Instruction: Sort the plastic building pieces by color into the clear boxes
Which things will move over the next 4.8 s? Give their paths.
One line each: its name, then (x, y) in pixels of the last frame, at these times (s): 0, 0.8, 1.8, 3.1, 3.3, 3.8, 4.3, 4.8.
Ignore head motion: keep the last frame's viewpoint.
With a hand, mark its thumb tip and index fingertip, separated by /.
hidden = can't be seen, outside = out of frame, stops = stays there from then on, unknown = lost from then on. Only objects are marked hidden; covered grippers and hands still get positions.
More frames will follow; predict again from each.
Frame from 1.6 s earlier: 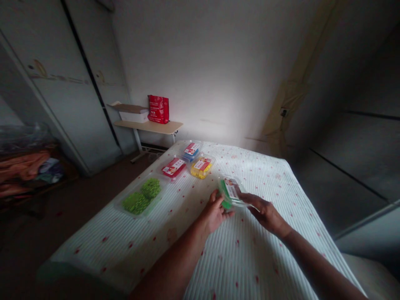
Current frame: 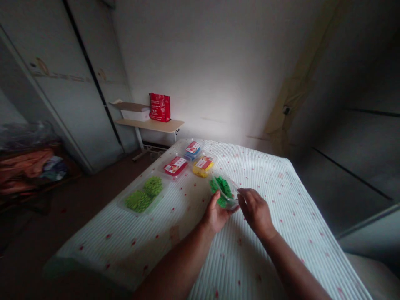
clear plastic box (came with green pieces): (222, 192) (219, 194) (239, 195) (204, 200) (197, 204) (193, 206) (194, 207) (191, 189)
clear labeled lid (green set): (226, 184) (262, 192) (262, 187) (261, 188) (262, 189) (261, 188) (264, 188) (222, 190)
green plastic building pieces: (221, 191) (220, 193) (243, 204) (251, 226) stops
left hand: (220, 191)/(228, 189) (206, 186)/(219, 192) (235, 200)/(232, 187) (193, 190)/(196, 191) (180, 192)/(184, 193) (172, 214)/(174, 203) (184, 226)/(190, 214) (182, 216)/(184, 212)
right hand: (240, 197)/(237, 193) (285, 199)/(284, 195) (282, 201)/(285, 197) (282, 201)/(284, 197) (282, 201)/(284, 197) (281, 201)/(284, 197) (284, 199)/(285, 196) (241, 194)/(241, 192)

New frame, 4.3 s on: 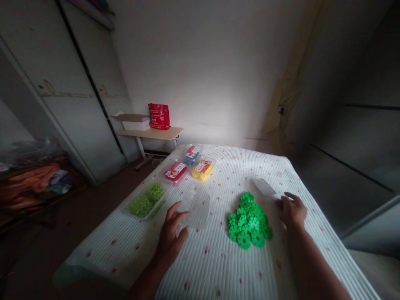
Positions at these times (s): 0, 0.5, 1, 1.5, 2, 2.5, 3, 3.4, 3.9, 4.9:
clear plastic box (came with green pieces): (194, 209) (190, 192) (209, 201) (228, 185) (271, 181) (287, 184) (291, 186) (286, 187) stops
clear labeled lid (green set): (264, 187) (222, 191) (212, 204) (202, 203) (198, 204) (188, 206) stops
clear plastic box (came with yellow pieces): (202, 171) (202, 171) (202, 171) (202, 171) (202, 171) (202, 171) (202, 171) (202, 171) (202, 170) (226, 196)
clear labeled lid (yellow set): (203, 166) (203, 166) (203, 166) (203, 166) (203, 166) (203, 166) (203, 166) (203, 166) (203, 165) (231, 193)
yellow plastic building pieces: (202, 173) (202, 173) (202, 173) (202, 173) (202, 173) (202, 173) (202, 173) (202, 173) (200, 173) (223, 197)
left hand: (185, 228)/(191, 215) (182, 217)/(184, 214) (200, 216)/(203, 214) (214, 217)/(214, 200) (199, 229)/(207, 221) (195, 228)/(202, 221) (192, 230)/(200, 222) (190, 231)/(197, 222) (191, 232)/(194, 222) (220, 191)/(228, 188)
right hand: (282, 196)/(284, 193) (238, 193)/(239, 192) (231, 196)/(226, 195) (242, 193)/(241, 186) (282, 183)/(279, 184) (300, 189)/(296, 191) (304, 188)/(303, 194) (248, 181)/(245, 175) (205, 175)/(204, 174) (240, 213)/(241, 202)

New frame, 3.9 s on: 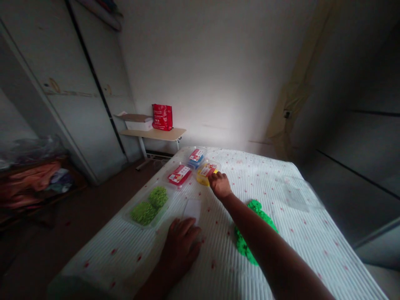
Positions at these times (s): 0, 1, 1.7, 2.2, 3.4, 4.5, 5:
clear plastic box (came with yellow pieces): (207, 174) (234, 205) (232, 206) (231, 207) (236, 206) (248, 212) (254, 204)
clear labeled lid (yellow set): (208, 169) (240, 202) (238, 202) (239, 202) (264, 188) stops
yellow plastic building pieces: (205, 178) (231, 205) (232, 207) (230, 207) (235, 205) (251, 220) (256, 231)
left hand: (196, 243)/(200, 231) (228, 199)/(236, 196) (228, 202)/(234, 199) (225, 201)/(232, 198) (227, 198)/(234, 194) (242, 201)/(238, 189) (254, 208)/(246, 184)
right hand: (210, 180)/(209, 179) (251, 224)/(251, 212) (254, 211)/(250, 212) (249, 217)/(245, 211) (273, 205)/(270, 204) (270, 209)/(264, 205) (271, 209)/(265, 205)

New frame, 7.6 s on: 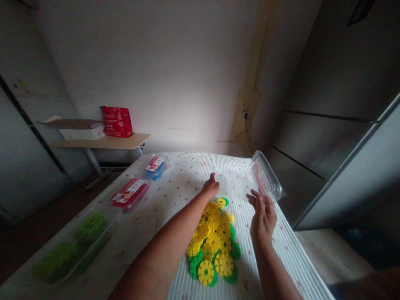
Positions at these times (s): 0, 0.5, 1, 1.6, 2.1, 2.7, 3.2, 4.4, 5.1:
clear plastic box (came with yellow pieces): (225, 177) (224, 180) (223, 183) (228, 185) stops
clear labeled lid (yellow set): (266, 177) (263, 178) (243, 181) (161, 212) (142, 238) stops
larger clear plastic box: (72, 250) (72, 250) (72, 250) (72, 250) (72, 250) (72, 250) (70, 248) (208, 220) (199, 220)
plain clear plastic lid: (69, 243) (69, 243) (69, 243) (69, 243) (69, 243) (69, 243) (69, 240) (209, 217) (199, 218)
lime green plastic building pieces: (73, 247) (73, 247) (73, 247) (73, 247) (73, 247) (73, 247) (78, 239) (206, 217) (200, 217)
right hand: (261, 198)/(256, 194) (258, 197)/(253, 193) (245, 200)/(241, 197) (177, 197)/(183, 187) (159, 215)/(159, 210) (159, 216)/(161, 210) (168, 219)/(168, 210) (228, 215)/(221, 205) (211, 239)/(204, 236)

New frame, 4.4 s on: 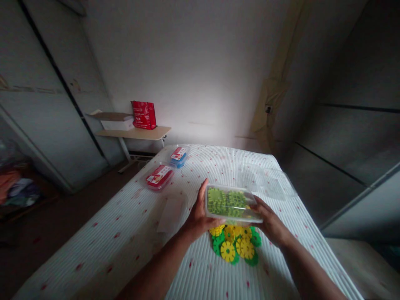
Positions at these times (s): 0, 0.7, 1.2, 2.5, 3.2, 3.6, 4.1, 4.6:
larger clear plastic box: (231, 206) (223, 205) (222, 204) (229, 216) (230, 222) (229, 220) (226, 219) (224, 216)
plain clear plastic lid: (233, 203) (224, 202) (223, 203) (231, 216) (232, 221) (231, 215) (227, 215) (226, 210)
lime green plastic building pieces: (229, 203) (223, 202) (222, 203) (231, 214) (233, 223) (234, 222) (231, 222) (226, 216)
left hand: (223, 221)/(206, 181) (220, 220)/(199, 185) (217, 221)/(199, 185) (222, 242)/(210, 190) (219, 246)/(214, 192) (216, 240)/(214, 190) (209, 232)/(211, 188) (207, 226)/(206, 187)
right hand: (251, 204)/(243, 195) (236, 221)/(230, 217) (236, 223)/(228, 218) (225, 193)/(220, 192) (218, 196)/(220, 193) (219, 197)/(222, 192) (234, 207)/(239, 202) (236, 206)/(234, 199)

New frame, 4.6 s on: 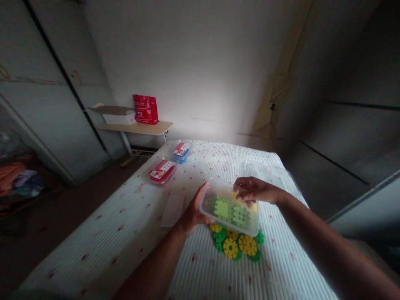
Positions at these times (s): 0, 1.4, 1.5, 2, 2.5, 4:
larger clear plastic box: (228, 212) (221, 197) (223, 198) (227, 199) (223, 194) (230, 167)
plain clear plastic lid: (230, 207) (261, 205) (261, 204) (262, 204) (262, 204) (272, 206)
lime green plastic building pieces: (230, 212) (218, 195) (222, 197) (230, 200) (229, 211) (224, 221)
left hand: (212, 221)/(210, 183) (218, 202)/(225, 174) (216, 203)/(233, 178) (213, 201)/(234, 179) (210, 196)/(231, 179) (227, 172)/(222, 163)
right hand: (241, 203)/(239, 196) (278, 199)/(278, 202) (276, 199)/(276, 202) (274, 200)/(273, 203) (274, 201)/(273, 203) (293, 200)/(291, 201)

